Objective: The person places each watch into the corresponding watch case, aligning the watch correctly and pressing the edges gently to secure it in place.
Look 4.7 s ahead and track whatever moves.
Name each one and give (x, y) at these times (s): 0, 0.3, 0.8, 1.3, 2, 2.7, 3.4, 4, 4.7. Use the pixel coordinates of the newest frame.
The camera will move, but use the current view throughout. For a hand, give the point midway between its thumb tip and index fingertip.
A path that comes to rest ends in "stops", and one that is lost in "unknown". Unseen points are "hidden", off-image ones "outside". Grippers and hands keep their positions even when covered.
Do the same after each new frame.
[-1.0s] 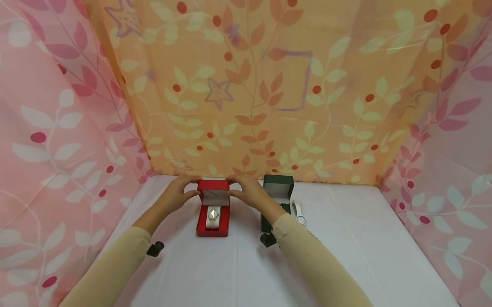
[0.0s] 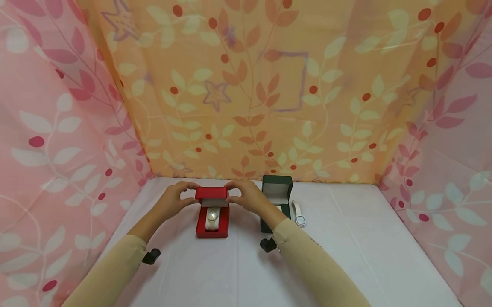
left hand: (197, 195) (196, 197) (196, 200) (195, 203) (194, 210) stops
right hand: (224, 194) (223, 196) (223, 200) (223, 204) (222, 209) stops

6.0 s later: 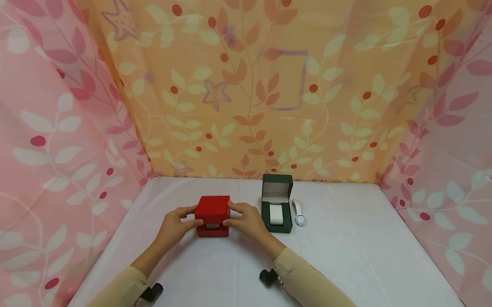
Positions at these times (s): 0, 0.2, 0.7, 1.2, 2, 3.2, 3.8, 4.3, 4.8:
left hand: (198, 214) (198, 214) (198, 216) (198, 217) (198, 222) (195, 222) (200, 222) (211, 224) (231, 224)
right hand: (224, 213) (224, 213) (224, 214) (224, 214) (224, 217) (227, 223) (239, 226) (252, 228) (267, 224)

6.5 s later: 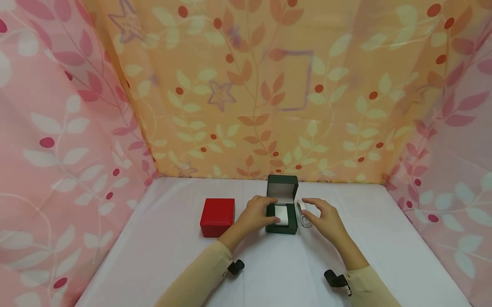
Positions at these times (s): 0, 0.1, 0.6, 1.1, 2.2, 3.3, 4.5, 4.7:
white watch cushion: (281, 215) (281, 215) (281, 215) (280, 216) (281, 215) (280, 210) (264, 215) (259, 218)
white watch with square face: (305, 222) (305, 222) (305, 222) (305, 222) (304, 223) (302, 222) (293, 225) (288, 227)
left hand: (279, 211) (279, 211) (280, 213) (280, 215) (281, 216) (282, 211) (265, 215) (260, 218)
right hand: (302, 207) (302, 206) (306, 207) (307, 211) (307, 221) (306, 219) (297, 219) (292, 222)

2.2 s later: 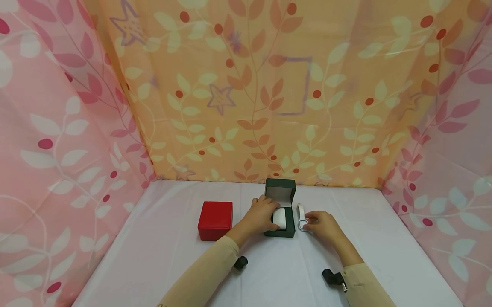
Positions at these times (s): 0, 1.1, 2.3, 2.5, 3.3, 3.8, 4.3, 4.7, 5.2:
white watch cushion: (279, 218) (279, 213) (263, 217) (258, 220) (251, 228) (258, 235) (260, 236) stops
white watch with square face: (303, 225) (301, 224) (293, 226) (289, 229) (276, 238) (279, 235) (278, 237) (274, 237) (269, 233)
left hand: (279, 219) (280, 214) (263, 218) (258, 221) (251, 231) (257, 237) (259, 238) stops
right hand: (305, 224) (304, 223) (295, 222) (290, 225) (277, 231) (276, 232) (274, 232) stops

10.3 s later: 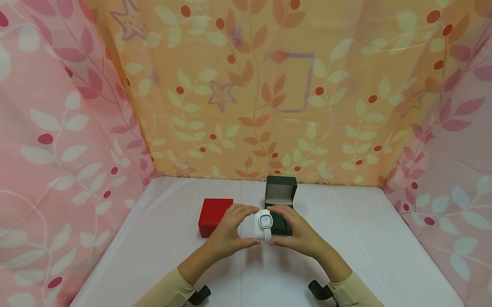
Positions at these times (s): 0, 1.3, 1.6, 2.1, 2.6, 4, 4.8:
white watch cushion: (262, 225) (265, 220) (265, 220) (264, 219) (263, 216) (262, 215) (266, 214)
left hand: (259, 228) (261, 222) (262, 222) (259, 221) (258, 218) (257, 217) (262, 216)
right hand: (268, 227) (268, 222) (267, 223) (266, 220) (264, 215) (265, 212) (271, 215)

